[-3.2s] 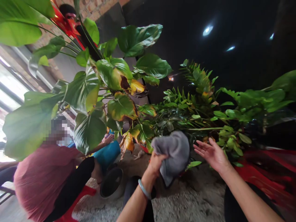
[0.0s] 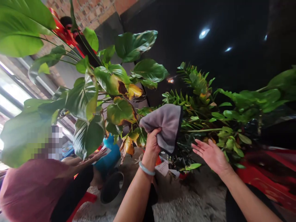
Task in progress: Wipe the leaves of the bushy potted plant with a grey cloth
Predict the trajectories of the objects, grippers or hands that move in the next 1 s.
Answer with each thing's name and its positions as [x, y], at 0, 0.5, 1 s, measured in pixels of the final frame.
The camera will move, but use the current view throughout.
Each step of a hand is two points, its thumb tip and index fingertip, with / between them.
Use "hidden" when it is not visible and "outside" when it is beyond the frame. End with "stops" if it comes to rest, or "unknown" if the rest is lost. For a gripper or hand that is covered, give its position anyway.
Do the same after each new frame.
grey cloth: [164, 126] [176, 130] hidden
left hand: [162, 131]/[159, 127] [171, 134]/[166, 128] unknown

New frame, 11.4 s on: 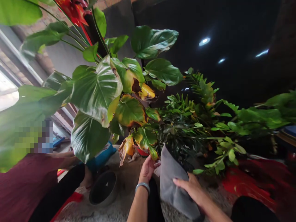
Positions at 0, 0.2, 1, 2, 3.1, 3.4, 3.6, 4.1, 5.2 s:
grey cloth: [176, 184] [184, 163] [192, 154] [211, 133] [205, 132] [206, 172] [220, 130] [212, 135] [195, 171]
right hand: [173, 178]/[172, 173] [187, 160]/[184, 157] [191, 152]/[189, 152] [205, 139]/[206, 138] [199, 139]/[200, 139] [206, 163]/[204, 162] [210, 137]/[209, 134] [209, 141]/[212, 137] unknown

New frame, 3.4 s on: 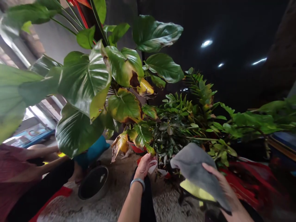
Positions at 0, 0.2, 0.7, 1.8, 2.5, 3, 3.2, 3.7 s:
grey cloth: [198, 173] [216, 132] [207, 137] [188, 171] [181, 166] [198, 137] [184, 164] hidden
left hand: [151, 153]/[150, 154] [152, 153]/[151, 154] [151, 153]/[151, 154] [184, 178]/[179, 176] [182, 183]/[177, 170] [176, 177]/[176, 169] [167, 166]/[166, 157] [172, 161]/[171, 155]
right hand: [199, 164]/[196, 163] [205, 138]/[204, 135] [203, 142]/[206, 138] unknown

